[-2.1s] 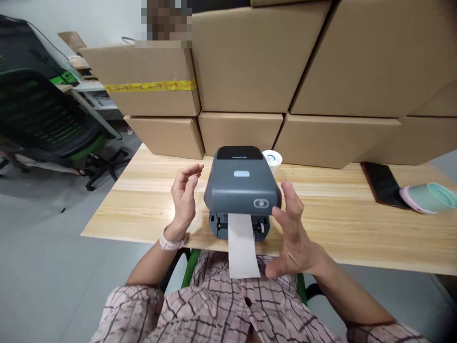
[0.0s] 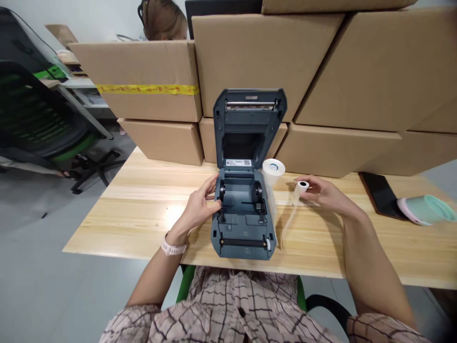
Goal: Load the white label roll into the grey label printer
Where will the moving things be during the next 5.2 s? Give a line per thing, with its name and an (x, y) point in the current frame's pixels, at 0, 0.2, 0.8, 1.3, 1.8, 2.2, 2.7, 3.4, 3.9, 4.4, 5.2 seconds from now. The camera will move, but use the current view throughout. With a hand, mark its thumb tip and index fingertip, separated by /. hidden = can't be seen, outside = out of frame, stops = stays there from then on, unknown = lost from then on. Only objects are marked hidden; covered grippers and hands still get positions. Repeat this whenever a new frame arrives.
grey label printer: (244, 181) (244, 181) (244, 181) (244, 181) (244, 181) (244, 181) (244, 181) (244, 181) (242, 177) (244, 212) (244, 212)
large wide white label roll: (273, 172) (273, 172) (290, 169) (237, 194) stops
left hand: (222, 203)/(221, 172) (222, 203)/(221, 173) (220, 203)/(221, 173) (220, 203)/(217, 170) (220, 202)/(217, 170) (221, 202)/(221, 173) (220, 202)/(222, 174) (243, 236)/(255, 213) (249, 291)/(269, 278) (218, 223)/(207, 193) (227, 228)/(214, 199)
right hand: (298, 193)/(296, 182) (297, 185)/(294, 165) (285, 172)/(287, 154) (237, 208)/(230, 188) (236, 209)/(227, 189) (246, 261)/(235, 228) (245, 246)/(238, 233) (270, 256)/(259, 245) (302, 80)/(265, 81) (282, 257)/(255, 229) (272, 250)/(247, 227)

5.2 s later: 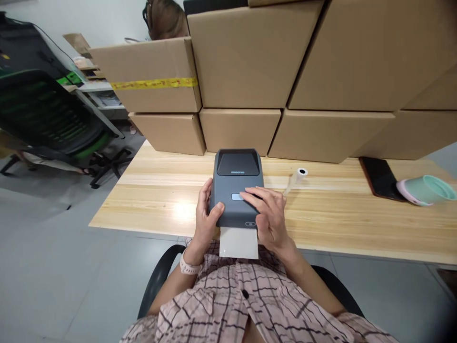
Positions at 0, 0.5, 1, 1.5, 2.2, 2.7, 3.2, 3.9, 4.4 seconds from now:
grey label printer: (238, 189) (237, 190) (237, 190) (237, 190) (237, 191) (237, 167) (237, 161) stops
large wide white label roll: (239, 243) (239, 243) (237, 244) (237, 240) (238, 242) (238, 242) (234, 176) (286, 148) (274, 160)
left hand: (222, 201)/(212, 180) (216, 213)/(205, 197) (234, 243)/(227, 258) (233, 239)/(224, 253) (213, 222)/(205, 197) (212, 166)/(205, 146) (220, 185)/(218, 161) (217, 184)/(224, 165) (217, 186)/(224, 167)
right hand: (258, 214)/(239, 199) (248, 220)/(243, 195) (252, 229)/(245, 200) (236, 208)/(237, 201) (254, 228)/(264, 194) (248, 140)/(275, 85) (230, 173)/(219, 144) (281, 161)/(276, 120) (285, 163)/(285, 145)

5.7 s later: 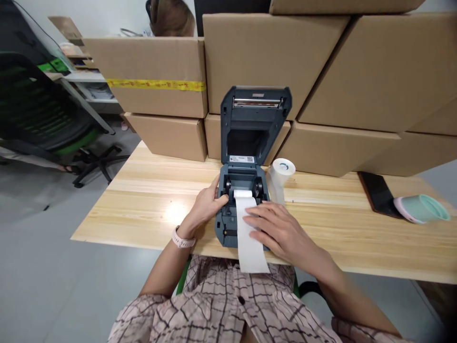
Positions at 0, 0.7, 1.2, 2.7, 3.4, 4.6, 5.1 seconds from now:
grey label printer: (245, 173) (245, 173) (246, 173) (246, 201) (246, 201) (247, 173) (246, 171)
small narrow white paper roll: (243, 195) (243, 195) (243, 195) (245, 259) (244, 261) (242, 195) (241, 195)
left hand: (226, 196)/(226, 175) (231, 192)/(221, 173) (248, 274)/(255, 253) (233, 254)/(237, 288) (252, 261)/(243, 285) (234, 194)/(220, 167) (234, 195)/(223, 168)
right hand: (251, 232)/(243, 220) (263, 244)/(252, 221) (319, 90)/(277, 78) (267, 248)/(248, 215) (245, 238)/(245, 219) (268, 149)/(269, 116) (245, 187)/(239, 186)

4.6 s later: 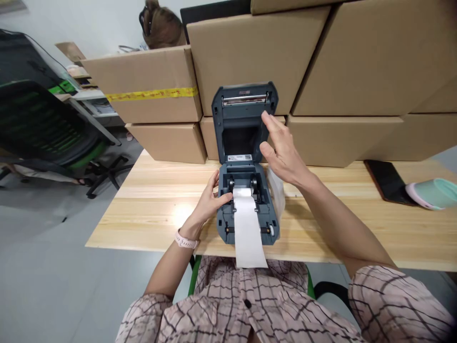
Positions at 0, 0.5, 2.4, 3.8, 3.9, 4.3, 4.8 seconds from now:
small narrow white paper roll: (242, 193) (242, 194) hidden (306, 193) stops
large wide white label roll: (276, 183) (276, 183) (295, 154) (243, 188) stops
left hand: (234, 193)/(219, 168) (234, 194)/(222, 169) (227, 196)/(220, 167) (227, 194)/(219, 169) (230, 198)/(220, 169) (259, 260)/(260, 215) (263, 273)/(262, 226)
right hand: (261, 146)/(260, 114) (245, 186)/(239, 185) (285, 148)/(271, 148) (252, 259)/(235, 226) (249, 260)/(233, 226) (284, 226)/(262, 203) (268, 104)/(268, 78)

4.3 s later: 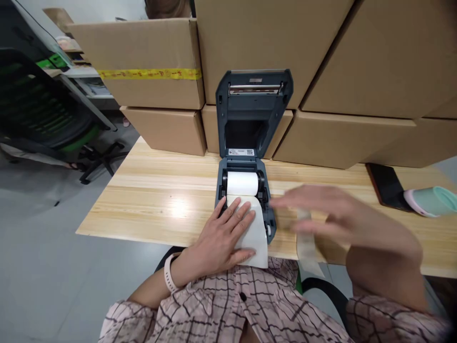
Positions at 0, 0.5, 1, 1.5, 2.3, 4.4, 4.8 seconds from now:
grey label printer: (245, 164) (244, 165) (247, 185) (245, 197) (245, 199) (247, 193) (248, 172)
large wide white label roll: (242, 184) (242, 184) (242, 184) (242, 184) (248, 261) (242, 185) (242, 185)
left hand: (254, 257)/(258, 213) (257, 271)/(259, 224) (206, 252)/(215, 247) (233, 220)/(210, 185) (243, 265)/(234, 286) (197, 224)/(210, 186) (229, 187)/(219, 159)
right hand: (285, 226)/(263, 202) (279, 94)/(280, 64) (290, 200)/(256, 165) (252, 253)/(247, 225) (263, 239)/(246, 213) (290, 237)/(287, 198) (270, 166)/(295, 115)

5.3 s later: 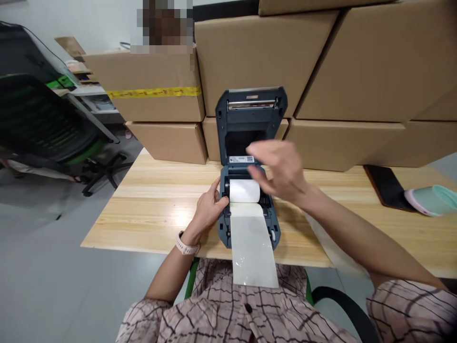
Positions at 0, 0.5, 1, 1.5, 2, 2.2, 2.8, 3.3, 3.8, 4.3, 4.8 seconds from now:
small narrow white paper roll: (309, 197) (309, 197) (309, 197) (309, 197) (329, 200) (247, 191) (246, 195) stops
large wide white label roll: (244, 191) (242, 193) (283, 168) stops
left hand: (226, 198)/(223, 177) (224, 200)/(226, 177) (224, 200)/(226, 178) (224, 201)/(227, 177) (225, 201)/(226, 177) (225, 200)/(226, 177) (227, 200)/(226, 176) (229, 199)/(225, 176) (231, 197)/(225, 176) (220, 195)/(224, 181) (243, 259)/(263, 249)
right hand: (249, 167)/(247, 133) (248, 201)/(222, 168) (275, 173)/(278, 140) (314, 195)/(303, 178) (313, 208)/(293, 200) (246, 197)/(242, 188) (259, 253)/(238, 218) (263, 247)/(243, 245) (264, 246)/(243, 250) (276, 281)/(254, 248) unknown

